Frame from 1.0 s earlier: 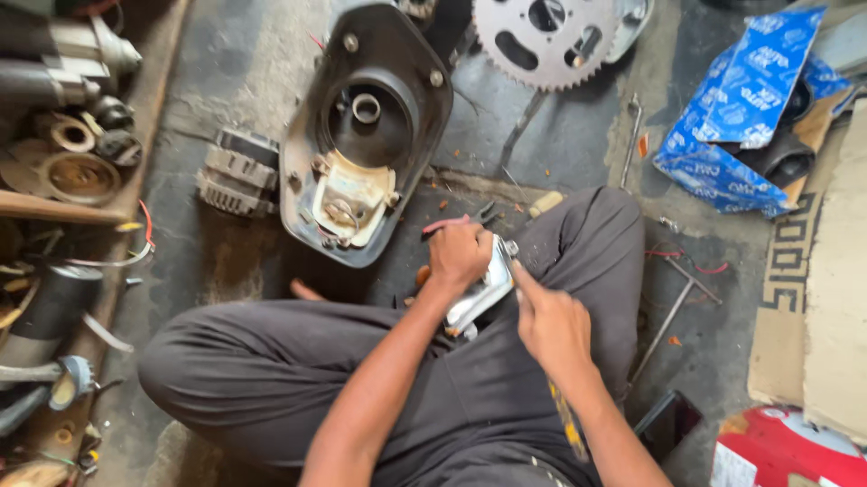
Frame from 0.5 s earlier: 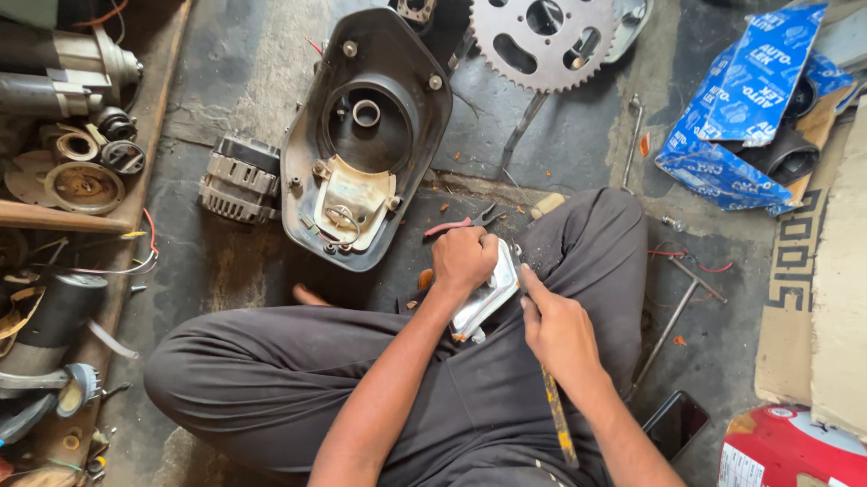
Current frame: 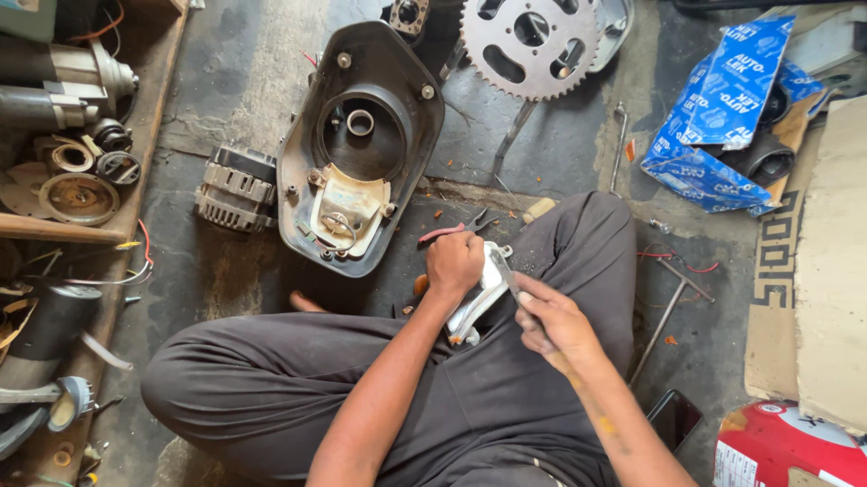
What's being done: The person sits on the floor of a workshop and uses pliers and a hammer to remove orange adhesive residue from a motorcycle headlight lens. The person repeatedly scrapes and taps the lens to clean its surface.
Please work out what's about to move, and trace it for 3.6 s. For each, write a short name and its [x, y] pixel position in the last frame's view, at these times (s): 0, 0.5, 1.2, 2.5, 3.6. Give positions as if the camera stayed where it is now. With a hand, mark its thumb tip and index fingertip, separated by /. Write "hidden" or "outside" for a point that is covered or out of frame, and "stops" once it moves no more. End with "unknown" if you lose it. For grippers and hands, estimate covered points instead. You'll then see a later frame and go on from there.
long metal blade with yellow paint: [549, 346] [555, 366] [543, 372] [528, 369] [533, 384]
right hand: [525, 296]/[516, 274] [531, 303]/[533, 271] [520, 301]/[521, 276] [516, 304]/[519, 281] [517, 319]/[515, 296]

